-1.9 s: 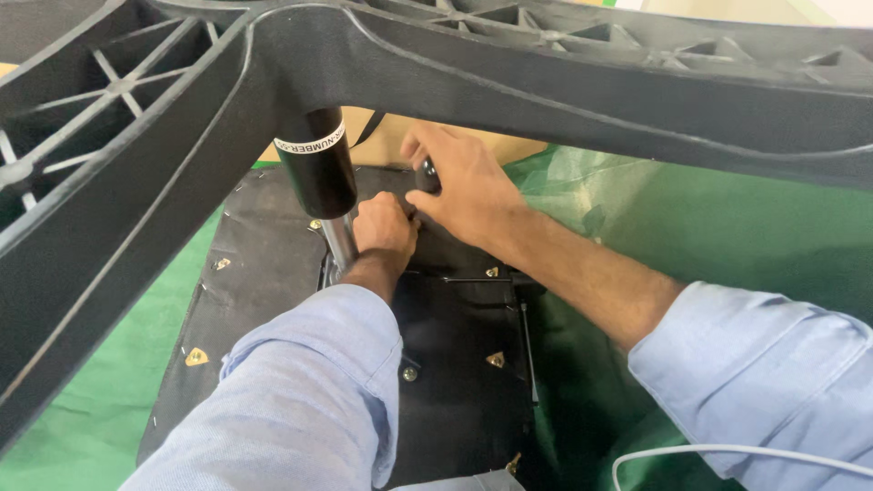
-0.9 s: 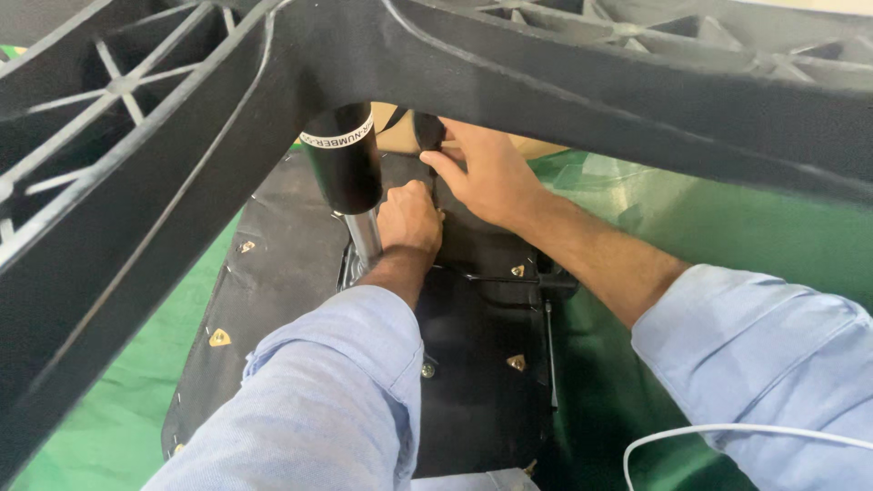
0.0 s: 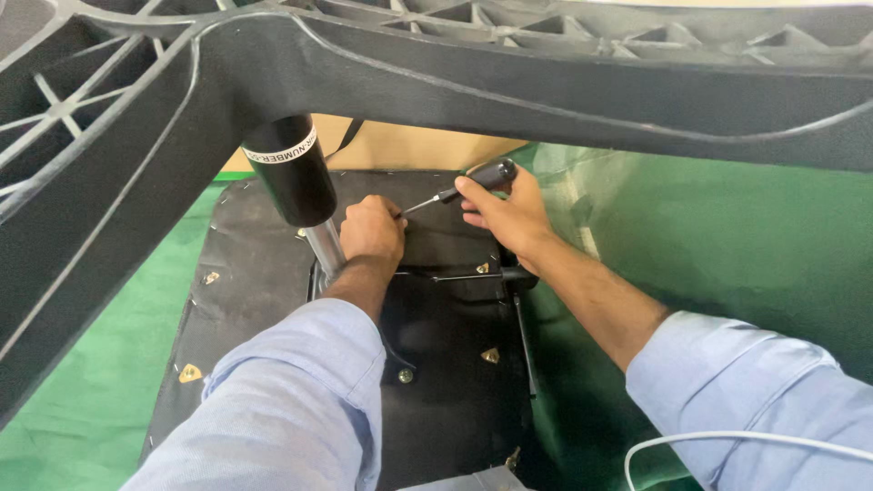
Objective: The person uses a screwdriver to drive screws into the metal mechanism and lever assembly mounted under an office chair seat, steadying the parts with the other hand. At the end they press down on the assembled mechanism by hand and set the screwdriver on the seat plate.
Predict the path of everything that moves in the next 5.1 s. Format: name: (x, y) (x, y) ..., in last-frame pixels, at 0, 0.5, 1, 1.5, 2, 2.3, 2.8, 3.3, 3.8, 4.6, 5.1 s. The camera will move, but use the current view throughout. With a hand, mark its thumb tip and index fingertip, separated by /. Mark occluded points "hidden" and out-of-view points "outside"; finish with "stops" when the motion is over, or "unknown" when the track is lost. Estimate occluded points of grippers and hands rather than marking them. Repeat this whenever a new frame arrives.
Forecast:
black-handled screwdriver: (461, 190) (426, 184) (423, 209) (434, 210) (431, 209) (426, 213) (443, 209) (451, 212) (400, 186) (419, 186) (418, 196)
right hand: (463, 184)/(471, 181) (424, 201)/(425, 169) (436, 218)/(425, 199) (434, 222)/(430, 198) (440, 223)/(450, 201) (442, 209)/(440, 202) (442, 221)/(448, 205) (438, 218)/(447, 216) (398, 205)/(394, 174) (403, 179)/(416, 152) (409, 192)/(417, 173)

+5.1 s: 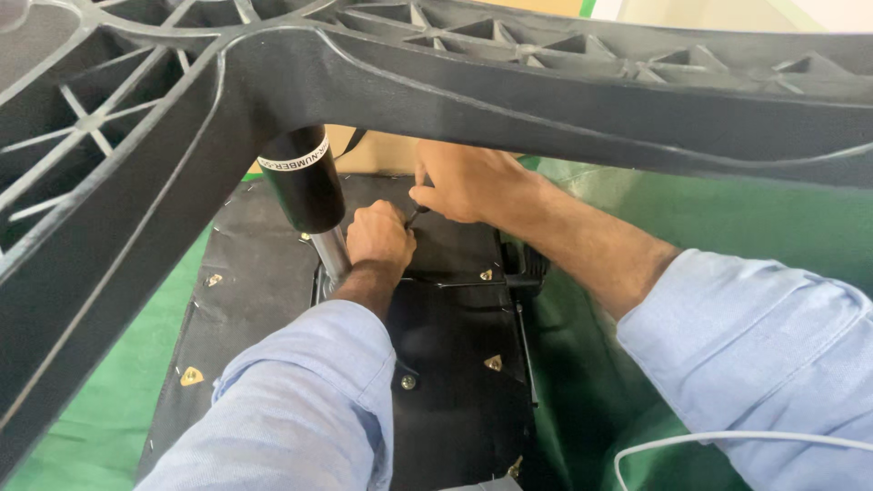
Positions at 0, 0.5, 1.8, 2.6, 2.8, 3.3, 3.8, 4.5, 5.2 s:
black-handled screwdriver: (424, 200) (421, 200) (439, 210) (415, 210) (422, 213) (434, 210) (415, 189) (392, 179) (400, 182)
right hand: (415, 196)/(424, 178) (411, 205)/(414, 182) (447, 224)/(443, 199) (415, 199)/(416, 178) (395, 197)/(392, 178) (452, 135)/(433, 164) (397, 174)/(386, 163) (381, 187)/(361, 156) (387, 199)/(387, 146)

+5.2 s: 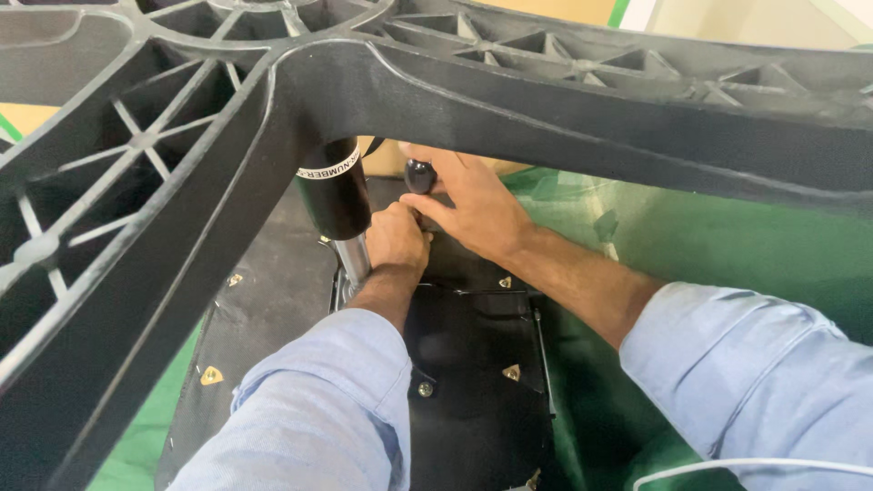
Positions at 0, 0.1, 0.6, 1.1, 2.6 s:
black-handled screwdriver: (420, 184) (413, 189) (394, 190) (403, 189) (391, 202)
left hand: (428, 234)/(412, 221) (427, 230)/(414, 221) (429, 217)/(415, 209) (426, 218)/(417, 214) (416, 210)/(409, 186)
right hand: (406, 202)/(408, 147) (401, 213)/(394, 157) (394, 210)/(369, 157) (396, 209)/(388, 158) (397, 222)/(379, 180)

